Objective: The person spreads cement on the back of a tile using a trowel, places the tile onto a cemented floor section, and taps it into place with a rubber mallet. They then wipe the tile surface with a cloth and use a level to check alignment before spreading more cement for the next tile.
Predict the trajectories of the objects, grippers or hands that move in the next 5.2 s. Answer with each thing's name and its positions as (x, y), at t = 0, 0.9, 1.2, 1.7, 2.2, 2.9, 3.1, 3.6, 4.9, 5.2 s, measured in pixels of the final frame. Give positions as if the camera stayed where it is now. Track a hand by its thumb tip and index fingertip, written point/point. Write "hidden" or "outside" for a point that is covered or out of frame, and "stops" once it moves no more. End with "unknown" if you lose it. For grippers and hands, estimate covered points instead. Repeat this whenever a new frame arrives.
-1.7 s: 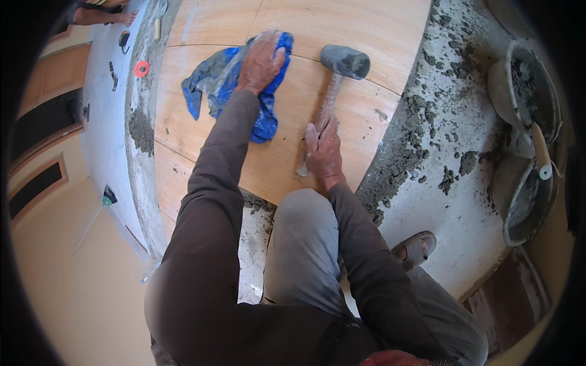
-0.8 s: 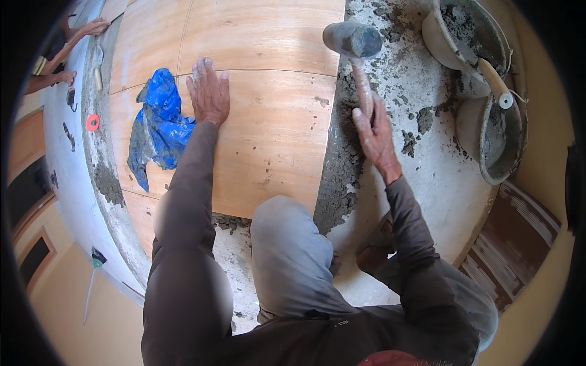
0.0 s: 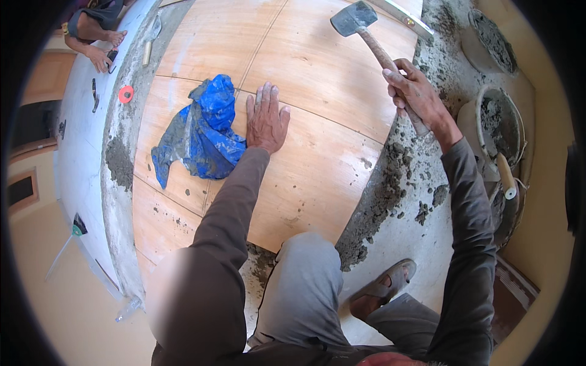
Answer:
rubber mallet with wooden handle: (375, 49) (384, 72) (424, 75) (440, 79) (393, 72) (352, 135) (343, 141) (356, 99) (359, 101) (361, 99)
blue and grey cloth: (201, 131) (201, 131) (201, 131) (201, 131) (201, 131) (201, 131) (201, 131) (204, 135) (225, 102) (172, 184)
left hand: (285, 108)/(273, 86) (280, 110)/(269, 89) (284, 109)/(273, 87) (282, 108)/(270, 87) (283, 109)/(271, 87) (289, 108)/(273, 85) (288, 106)/(272, 83) (207, 118)/(190, 108) (250, 106)/(246, 89) (180, 181)/(175, 172)
right hand: (385, 68)/(387, 73) (381, 86)/(374, 94) (427, 78)/(422, 85) (435, 81)/(429, 90) (400, 103)/(405, 97) (369, 168)/(377, 146) (360, 180)/(368, 158) (337, 120)/(344, 127) stops

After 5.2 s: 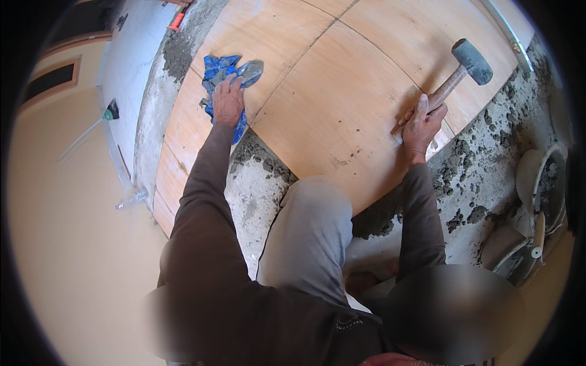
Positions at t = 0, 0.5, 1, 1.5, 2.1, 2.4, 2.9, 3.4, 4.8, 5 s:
rubber mallet with wooden handle: (451, 84) (438, 86) (423, 103) (390, 115) (354, 213) (373, 195) (454, 252) (463, 256) (463, 250) (464, 249)
blue and grey cloth: (227, 87) (297, 72) (182, 141) (189, 135) (189, 135) (189, 135) (191, 133) (219, 101) (343, 167) (295, 165)
left hand: (236, 87)/(233, 77) (319, 105)/(324, 87) (175, 135)/(172, 131) (317, 173)/(309, 153) (324, 185)/(310, 152) (324, 188)/(309, 154) (210, 124)/(189, 118) (235, 98)/(224, 89) (326, 188)/(342, 182) (286, 174)/(290, 161)
right hand: (422, 93)/(425, 99) (419, 91)/(423, 96) (418, 88)/(425, 94) (421, 90)/(428, 96) (431, 188)/(437, 165) (408, 192)/(417, 180) (453, 250)/(453, 254) (454, 262)/(453, 267) (455, 254)/(454, 255) (459, 250)/(458, 254)

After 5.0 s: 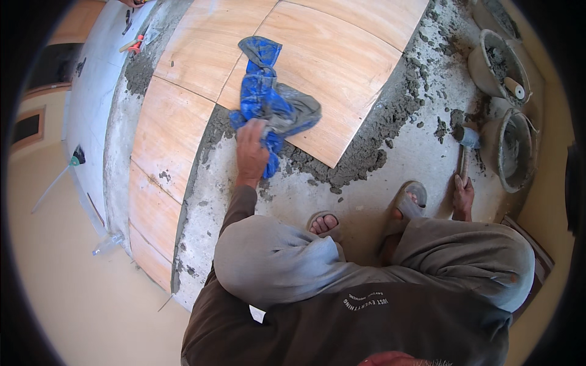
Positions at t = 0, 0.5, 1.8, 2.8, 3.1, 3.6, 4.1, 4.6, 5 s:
blue and grey cloth: (270, 102) (158, 118) (155, 155) stops
metal spirit level: hidden hidden outside outside (313, 19) (327, 57) (325, 55) stops
left hand: (261, 139)/(263, 120) (151, 145)/(136, 154) (267, 272)/(250, 256) (167, 136)/(134, 92) (217, 100)/(207, 87) (285, 128)/(276, 124) (286, 123)/(277, 122) (287, 125)/(278, 121) (288, 129)/(280, 120)
right hand: (458, 174)/(459, 180) (452, 171)/(453, 177) (426, 4)/outside outside outside (369, 3)/outside (389, 57)/(383, 45) (391, 187)/(380, 179) (386, 162)/(373, 146)

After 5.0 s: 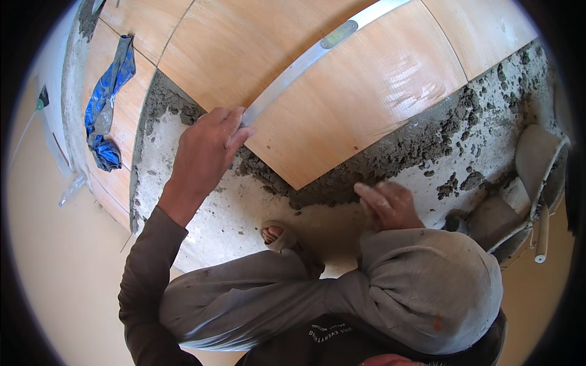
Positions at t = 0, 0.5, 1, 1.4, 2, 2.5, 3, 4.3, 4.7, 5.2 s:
metal spirit level: (339, 35) (342, 33) (340, 34) (336, 35) (335, 29) outside stops
left hand: (248, 131)/(241, 111) (248, 130)/(243, 111) (250, 130)/(242, 110) (248, 131)/(241, 112) (248, 120)/(243, 107) outside (139, 267)/(131, 255) (231, 270)/(235, 274) (238, 265)/(242, 272) (244, 256)/(243, 264)
right hand: (366, 201)/(358, 187) (354, 86)/(336, 47) (347, 77)/(339, 43) (353, 64)/(344, 33) (347, 192)/(339, 174) (358, 200)/(356, 188) (399, 207)/(411, 191) (209, 230)/(210, 198) (252, 333)/(255, 318) outside

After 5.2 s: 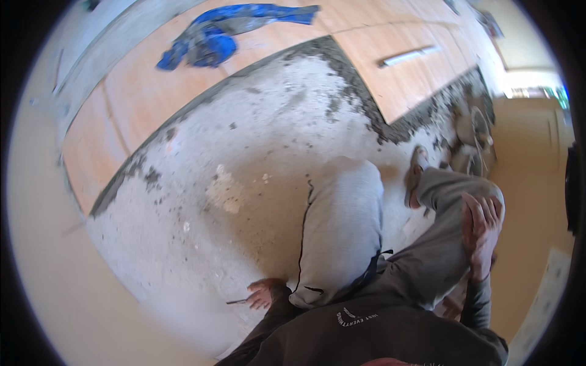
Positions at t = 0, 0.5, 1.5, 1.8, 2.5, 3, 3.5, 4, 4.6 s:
rubber mallet with wooden handle: (437, 185) (437, 185) (438, 204) (435, 236) (436, 246) stops
grey mortar bucket: (469, 162) (469, 162) (469, 162) (469, 162) (465, 186) (456, 220) stops
trowel with wooden handle: (483, 139) (483, 139) (483, 139) (483, 139) (483, 139) (483, 139) (476, 135) (471, 129) (483, 133)
left hand: (249, 281)/(244, 296) (253, 231)/(242, 237) (236, 252)/(233, 250) (219, 195)/(204, 179) (415, 191)/(409, 170) (415, 191)/(404, 172) (393, 182)/(374, 163) (381, 184)/(360, 165) (375, 180)/(356, 162)
right hand: (469, 206)/(469, 195) (475, 240)/(478, 230) (421, 212)/(424, 211) (419, 239)/(416, 243) (456, 203)/(454, 200) (483, 206)/(477, 212) (474, 135)/(475, 138) (471, 124)/(471, 128) (480, 130)/(480, 132)

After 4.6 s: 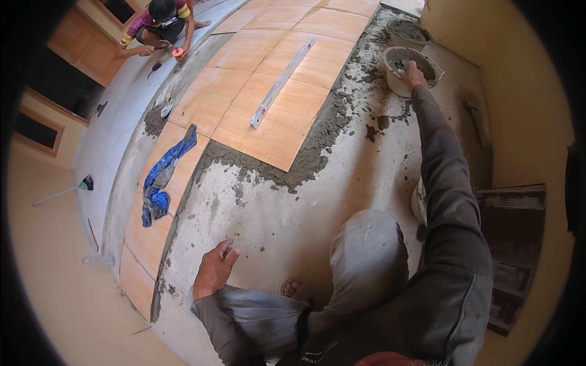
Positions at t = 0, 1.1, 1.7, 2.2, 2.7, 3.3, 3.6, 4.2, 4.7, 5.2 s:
trowel with wooden handle: (404, 67) (405, 89) (362, 92) (334, 98) (319, 132) (305, 185) (354, 115) (357, 109) (333, 181) (257, 174)
left hand: (238, 250)/(230, 242) (232, 253)/(224, 243) (247, 252)/(240, 240) (245, 258)/(237, 244) (242, 263)/(233, 246) (247, 275)/(238, 255) (252, 267)/(243, 247) (267, 265)/(257, 244) (259, 274)/(255, 247) (253, 299)/(239, 268)
right hand: (400, 67)/(407, 67) (406, 99)/(401, 109) (368, 110)/(376, 110) (341, 103)/(344, 99) (353, 141)/(343, 139) (325, 207)/(331, 200) (369, 141)/(372, 136) (376, 118)/(368, 107) (344, 188)/(343, 180) (270, 187)/(270, 178)

